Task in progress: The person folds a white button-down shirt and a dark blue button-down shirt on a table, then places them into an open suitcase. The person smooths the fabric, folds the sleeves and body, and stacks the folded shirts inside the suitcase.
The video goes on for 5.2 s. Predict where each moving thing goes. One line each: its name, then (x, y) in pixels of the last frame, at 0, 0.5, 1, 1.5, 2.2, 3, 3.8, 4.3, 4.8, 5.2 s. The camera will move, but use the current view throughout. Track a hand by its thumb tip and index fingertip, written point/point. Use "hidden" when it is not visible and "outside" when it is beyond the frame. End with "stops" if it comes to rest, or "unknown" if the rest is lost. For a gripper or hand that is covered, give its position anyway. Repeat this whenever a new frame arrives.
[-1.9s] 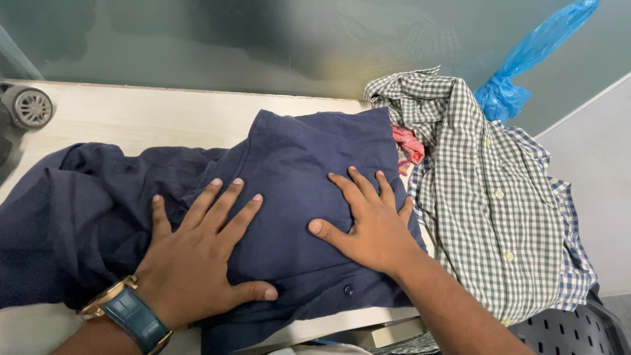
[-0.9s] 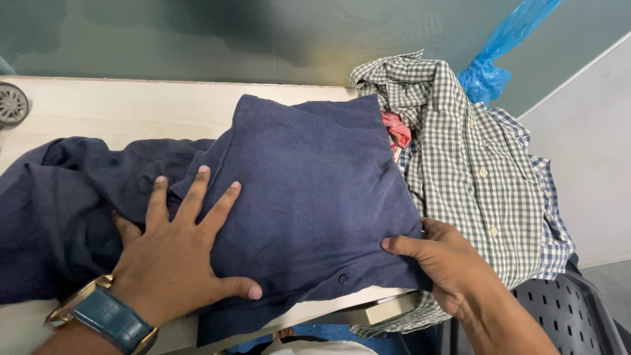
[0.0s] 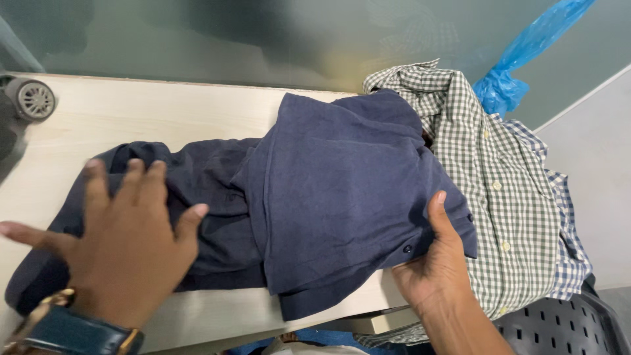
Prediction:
dark blue button-down shirt: (311, 202) (294, 205) (269, 174) (165, 181) (242, 154) (269, 214) (263, 194) (268, 213) (265, 217) (264, 220)
left hand: (197, 212)/(147, 172) (108, 237)/(67, 255) (73, 238)/(93, 254) (66, 235)/(111, 240) (9, 116)/(80, 133) (228, 199)/(198, 213) (232, 156)/(194, 150) (218, 170)/(208, 193) (211, 149)/(217, 168) (205, 162)/(199, 172)
right hand: (436, 195)/(416, 213) (399, 195)/(392, 201) (327, 135)/(330, 88) (156, 348)/(111, 226) (327, 75)/(301, 98) (316, 179)/(343, 182) (308, 162)/(333, 146) (315, 163)/(316, 180) (310, 156)/(310, 164) (310, 160)/(312, 157)

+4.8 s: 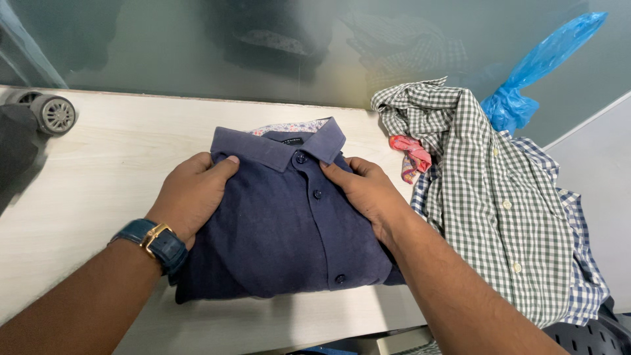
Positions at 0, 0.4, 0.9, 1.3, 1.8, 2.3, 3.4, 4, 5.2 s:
dark blue button-down shirt: (284, 222) (282, 226) (282, 221) (276, 222) (266, 224) (265, 225) (265, 220) (262, 232) (263, 238)
left hand: (234, 156)/(239, 175) (228, 169)/(221, 179) (235, 142)/(236, 154) (228, 149)/(206, 163) (202, 166)/(197, 214) (197, 216)/(168, 237) (180, 266)/(170, 288) (180, 213)/(162, 249) (220, 177)/(178, 182)
right hand: (328, 163)/(327, 172) (328, 167)/(329, 165) (322, 148)/(323, 154) (317, 153)/(324, 149) (336, 168)/(346, 186) (343, 214)/(366, 222) (341, 247)/(322, 250) (369, 205)/(345, 213) (308, 166)/(319, 171)

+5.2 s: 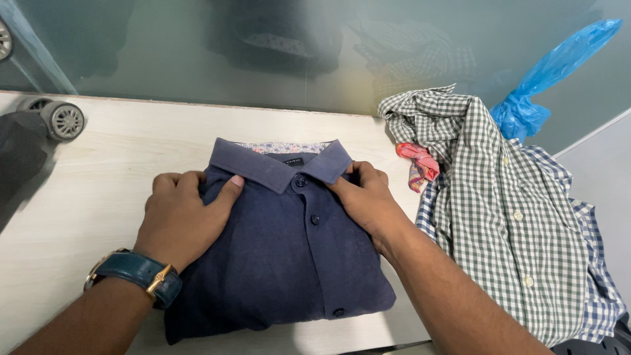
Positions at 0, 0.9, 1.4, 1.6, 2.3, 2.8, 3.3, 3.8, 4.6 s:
dark blue button-down shirt: (279, 242) (280, 253) (277, 293) (249, 305) outside outside outside outside outside
left hand: (240, 182)/(200, 185) (234, 194)/(213, 235) (243, 256)/(244, 268) (206, 272)/(210, 275) outside unknown
right hand: (324, 173)/(335, 178) (344, 170)/(320, 196) (299, 244)/(292, 233) (277, 266)/(268, 237) outside/(327, 260) unknown

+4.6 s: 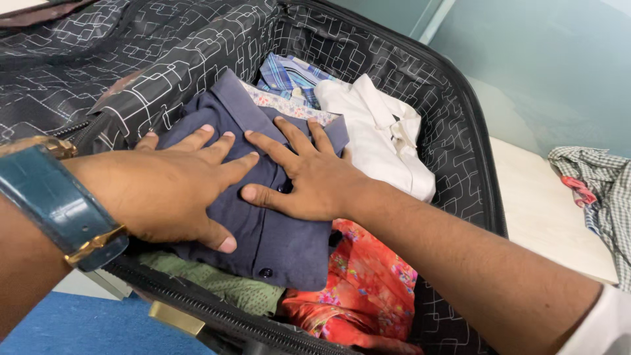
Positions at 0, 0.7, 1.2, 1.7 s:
dark blue button-down shirt: (251, 182) (254, 202) (262, 206) (265, 204)
left hand: (226, 249)/(244, 159) (222, 249)/(178, 190) (211, 265)/(172, 163) (218, 263)/(185, 143)
right hand: (243, 201)/(248, 135) (208, 193)/(209, 150) (204, 174)/(192, 135) (215, 164)/(199, 102)

